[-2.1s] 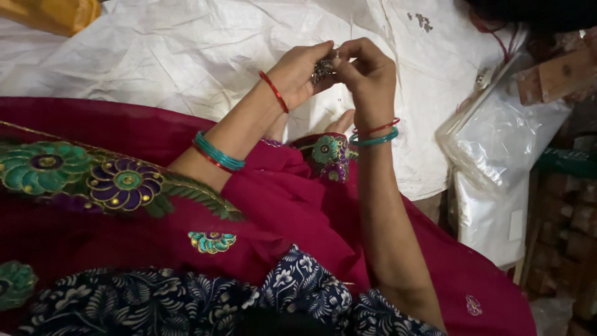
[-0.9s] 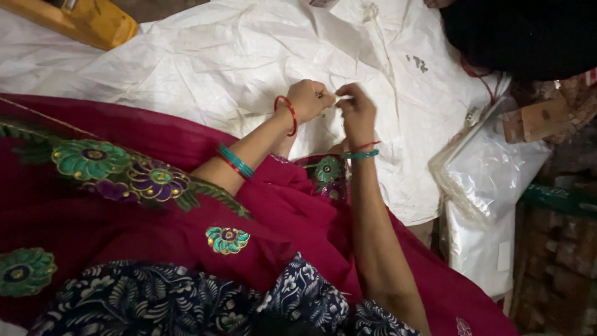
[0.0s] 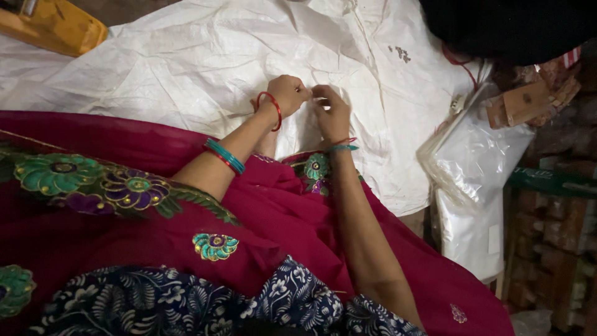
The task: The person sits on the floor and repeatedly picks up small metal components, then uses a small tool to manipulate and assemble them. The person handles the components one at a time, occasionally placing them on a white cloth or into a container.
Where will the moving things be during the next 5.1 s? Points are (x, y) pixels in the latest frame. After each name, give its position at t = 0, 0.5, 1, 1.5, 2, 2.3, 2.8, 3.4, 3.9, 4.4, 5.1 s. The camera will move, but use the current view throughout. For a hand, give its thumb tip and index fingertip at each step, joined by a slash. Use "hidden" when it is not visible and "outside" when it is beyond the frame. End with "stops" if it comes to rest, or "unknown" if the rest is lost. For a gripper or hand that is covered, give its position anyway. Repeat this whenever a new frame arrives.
bunch of small metal components: (298, 89) (297, 99) (295, 110) (297, 105) (299, 103) (302, 103) (294, 89) (298, 92) (301, 93) (301, 92) (304, 102)
left hand: (317, 90)/(308, 94) (313, 83)/(313, 98) (309, 74)/(305, 102) (310, 70)/(309, 101) (314, 73)/(317, 95) (318, 88)/(320, 96) (314, 92)/(311, 100) (316, 95)/(311, 103) (317, 93)/(314, 100) (318, 93)/(313, 99) (313, 81)/(324, 86)
right hand: (313, 92)/(311, 74) (317, 83)/(316, 78) (296, 93)/(299, 89) (300, 90)/(302, 88) (299, 87)/(300, 85) (314, 80)/(315, 77) (311, 82)/(309, 81) (313, 95)/(309, 84) (319, 93)/(315, 81) (319, 93)/(319, 80) (312, 85)/(311, 79)

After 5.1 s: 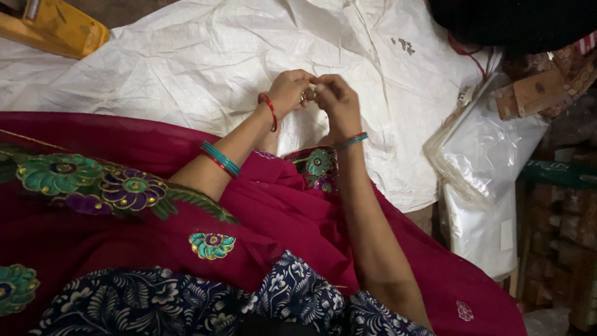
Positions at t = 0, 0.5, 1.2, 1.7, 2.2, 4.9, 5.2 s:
bunch of small metal components: (304, 96) (304, 99) (305, 102) (303, 86) (302, 87) (274, 44) (290, 62)
left hand: (312, 74)/(324, 79) (325, 68)/(321, 95) (325, 84)/(321, 95) (325, 85)/(317, 97) (324, 84)/(320, 94) (287, 16)/(293, 27) (304, 33)/(313, 51)
right hand: (311, 79)/(310, 73) (302, 92)/(309, 89) (316, 80)/(313, 82) (326, 85)/(323, 77) (321, 89)/(316, 77) (251, 109)/(248, 102) (307, 81)/(308, 73)

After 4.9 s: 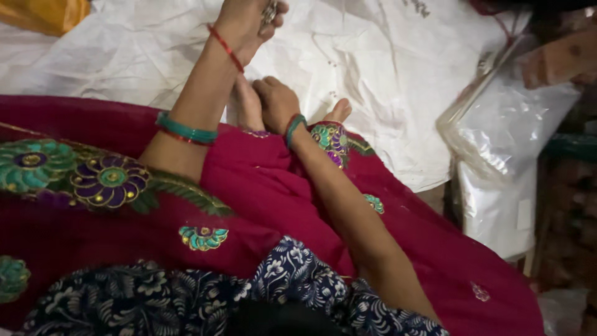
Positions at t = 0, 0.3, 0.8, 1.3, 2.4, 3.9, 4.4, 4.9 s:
bunch of small metal components: (269, 13) (287, 34) (294, 47) (299, 58) (303, 62) (304, 71) (308, 79) (299, 67)
left hand: outside outside/(313, 19) (322, 40)/(319, 71) (320, 57)/(314, 71) (324, 60)/(316, 69) (313, 41)/(322, 56) (319, 54)/(321, 72) (313, 50)/(313, 64)
right hand: (248, 88)/(245, 80) (307, 54)/(307, 45) (308, 57)/(311, 56) (309, 57)/(314, 56) (317, 67)/(312, 54) (315, 60)/(316, 47) (312, 66)/(316, 61) (305, 55)/(311, 45)

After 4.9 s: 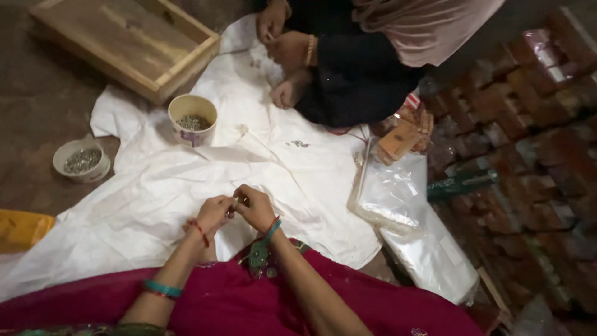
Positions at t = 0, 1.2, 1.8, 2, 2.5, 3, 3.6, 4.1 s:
bunch of small metal components: (230, 209) (238, 199) stops
left hand: (238, 193)/(241, 203) (255, 194)/(251, 198) (252, 194)/(250, 200) (252, 194)/(251, 199) (254, 193)/(251, 197) (255, 192)/(254, 200) (251, 185)/(256, 202) (255, 194)/(254, 204)
right hand: (230, 200)/(232, 193) (244, 184)/(250, 198) (249, 195)/(243, 187) (253, 194)/(246, 186) (250, 198)/(242, 190) (246, 194)/(246, 194) (239, 195)/(241, 195) (249, 205)/(245, 195)

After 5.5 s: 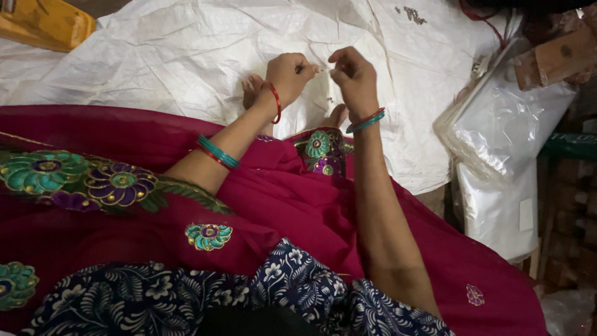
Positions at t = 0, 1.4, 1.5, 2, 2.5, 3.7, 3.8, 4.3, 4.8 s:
bunch of small metal components: (298, 69) (302, 90) (302, 89) (298, 66) (298, 62) hidden hidden hidden hidden
left hand: (320, 64)/(312, 71) (313, 47)/(319, 57) (315, 53)/(316, 68) (315, 67)/(310, 74) (316, 66)/(314, 75) (312, 65)/(311, 69) (317, 64)/(309, 69) (327, 64)/(324, 68) (326, 61)/(322, 63)
right hand: (325, 69)/(322, 55) (302, 69)/(303, 66) (305, 68)/(307, 65) (309, 70)/(313, 68) (310, 67)/(314, 67) (308, 66)/(308, 60) (313, 65)/(313, 58) (325, 67)/(327, 67) (315, 65)/(319, 65)

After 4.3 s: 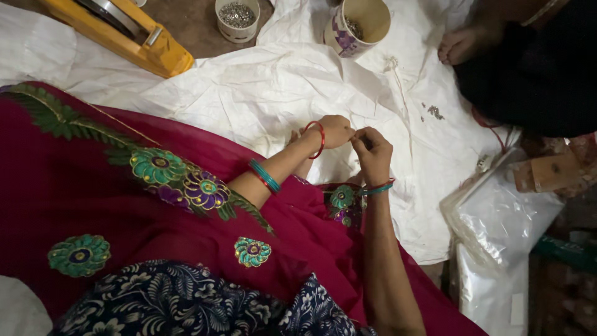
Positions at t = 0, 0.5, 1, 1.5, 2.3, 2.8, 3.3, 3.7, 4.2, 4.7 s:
bunch of small metal components: hidden hidden (332, 123) (331, 124) (336, 127) (334, 125) (332, 143) (331, 144) (332, 142) (332, 129)
left hand: (356, 135)/(352, 137) (356, 132)/(351, 133) (347, 129)/(339, 131) (347, 130)/(339, 131) (351, 129)/(345, 129) (352, 125)/(343, 129) (346, 109)/(348, 130) (349, 116)/(344, 139) (353, 131)/(347, 142) (348, 130)/(344, 140)
right hand: (354, 137)/(355, 138) (346, 133)/(350, 135) (351, 133)/(353, 126) (346, 135)/(346, 126) (342, 141)/(342, 129) (345, 129)/(343, 126) (339, 136)/(338, 130) (338, 134)/(339, 132) (349, 134)/(352, 130) (347, 134)/(346, 132)

